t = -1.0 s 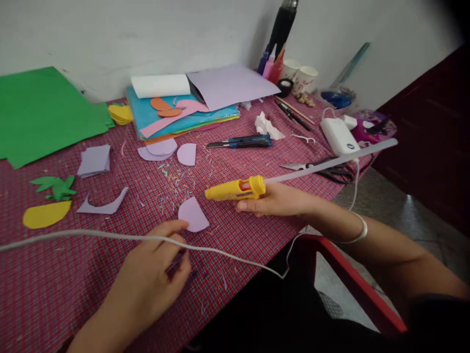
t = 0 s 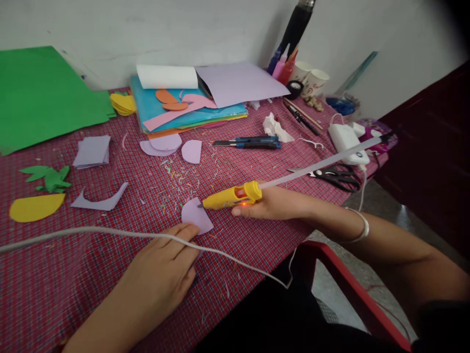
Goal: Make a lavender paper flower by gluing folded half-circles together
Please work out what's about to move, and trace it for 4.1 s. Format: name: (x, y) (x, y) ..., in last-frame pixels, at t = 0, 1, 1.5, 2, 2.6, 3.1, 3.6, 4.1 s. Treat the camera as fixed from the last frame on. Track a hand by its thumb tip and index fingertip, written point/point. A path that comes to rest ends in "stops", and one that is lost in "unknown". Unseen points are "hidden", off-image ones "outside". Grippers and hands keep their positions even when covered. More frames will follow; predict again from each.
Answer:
yellow hot glue gun: (236, 196) (233, 190) (235, 192) (223, 197) (231, 209) (226, 204) (228, 208) (233, 197)
left hand: (187, 255)/(201, 249) (187, 258)/(198, 251) (186, 256)/(199, 250) (186, 263)/(194, 266) (184, 263)/(191, 264) stops
right hand: (230, 215)/(220, 208) (228, 209)/(218, 203) (230, 211)/(219, 205) (220, 216)/(211, 212) (229, 230)/(219, 225) (225, 228)/(219, 223) (227, 230)/(219, 225) (231, 218)/(222, 212)

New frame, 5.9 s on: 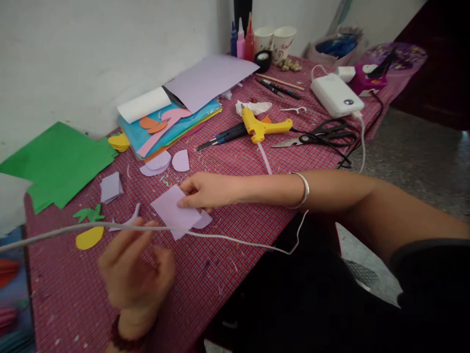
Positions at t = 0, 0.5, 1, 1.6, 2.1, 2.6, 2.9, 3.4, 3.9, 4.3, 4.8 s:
lavender paper half-circle: (202, 220) (202, 220) (202, 220) (202, 220) (202, 220) (202, 220) (202, 220) (192, 218) (188, 217) (198, 214) (198, 214)
lavender paper rectangle: (175, 210) (174, 210) (187, 216) (186, 216) (190, 217) (186, 215) (174, 212) (174, 212) (148, 211) (158, 216) (176, 227)
right hand: (179, 208)/(190, 208) (187, 197)/(196, 200) (212, 212)/(202, 201) (211, 215)/(198, 199) (210, 223)/(196, 200) (209, 223)/(194, 200) (209, 220)/(194, 200) (208, 223)/(198, 223) (207, 223)/(196, 224) (201, 210)/(206, 211) (201, 204)/(202, 207)

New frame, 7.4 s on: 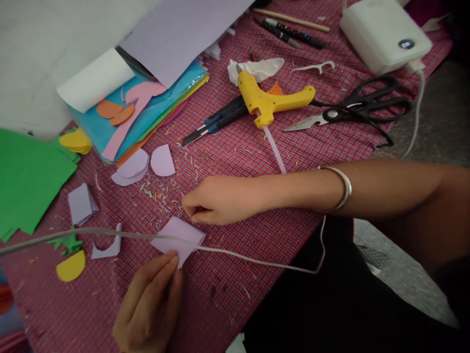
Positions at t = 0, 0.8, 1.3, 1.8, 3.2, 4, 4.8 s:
left hand: (174, 269)/(179, 262) (179, 266)/(183, 260) (180, 262)/(184, 259) (180, 263)/(185, 261) (197, 256)/(188, 242) (188, 252)/(195, 246) (194, 250)/(195, 245)
right hand: (195, 215)/(199, 222) (202, 221)/(203, 231) (203, 224)/(203, 234) (202, 221)/(198, 234) (203, 222)/(205, 231) stops

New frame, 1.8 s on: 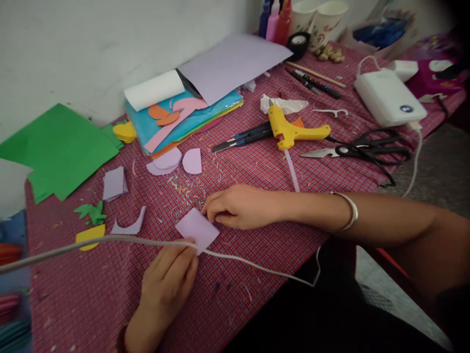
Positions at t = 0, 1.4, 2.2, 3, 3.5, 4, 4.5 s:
left hand: (192, 252)/(198, 251) (207, 250)/(204, 234) (201, 244)/(209, 238) (205, 244)/(209, 238) (205, 244)/(211, 235) (187, 245)/(190, 232) (204, 246)/(197, 232)
right hand: (220, 218)/(214, 228) (220, 219)/(220, 227) (219, 221)/(219, 229) (217, 220)/(218, 226) (213, 220)/(199, 223) (211, 225)/(196, 222) (197, 245)/(208, 231)

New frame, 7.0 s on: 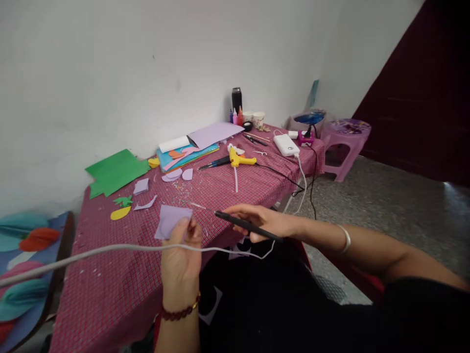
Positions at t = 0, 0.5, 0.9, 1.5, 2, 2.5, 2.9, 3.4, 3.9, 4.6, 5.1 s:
lavender paper half-circle: (175, 222) (192, 221) (193, 222) (195, 221) (204, 220) (206, 218) (210, 219) (211, 219) (204, 214) (208, 223) (209, 225)
lavender paper rectangle: (173, 222) (190, 221) (190, 221) (193, 220) (202, 219) (204, 217) (208, 218) (209, 218) (202, 213) (207, 220) (206, 222)
black-handled scissors: (234, 220) (239, 227) (239, 228) (238, 228) (242, 225) (246, 224) (246, 224) (249, 223) (242, 226) (243, 230) (242, 232)
left hand: (191, 218)/(180, 220) (204, 217)/(194, 219) (204, 217)/(195, 220) (202, 213)/(195, 214) (213, 214)/(205, 213) (216, 213)/(207, 211) (220, 214)/(212, 214) (221, 216)/(215, 216) (201, 209)/(201, 211) (216, 217)/(207, 215) (211, 215)/(206, 215)
right hand: (244, 244)/(222, 212) (241, 242)/(223, 222) (237, 242)/(223, 223) (238, 242)/(224, 223) (243, 239)/(227, 221) (248, 237)/(232, 221) (248, 239)/(231, 221) (251, 237)/(234, 220) (243, 241)/(228, 220) (242, 244)/(227, 225) (242, 247)/(227, 226)

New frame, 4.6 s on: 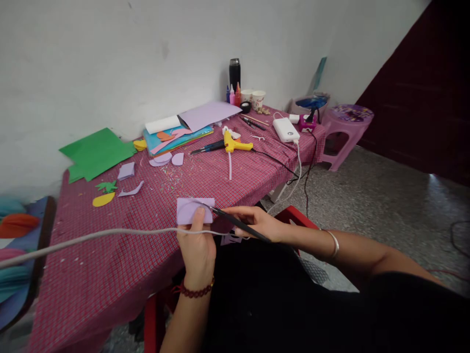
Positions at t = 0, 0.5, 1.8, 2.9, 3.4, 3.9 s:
lavender paper half-circle: (196, 213) (197, 215) (203, 212) (205, 214) (208, 214) (203, 212)
lavender paper rectangle: (195, 210) (194, 212) (199, 208) (201, 208) (205, 210) (201, 207)
left hand: (205, 207)/(195, 205) (200, 204)/(195, 204) (211, 203)/(205, 203) (214, 207)/(206, 209) (218, 208)/(210, 212) (211, 205)/(207, 203)

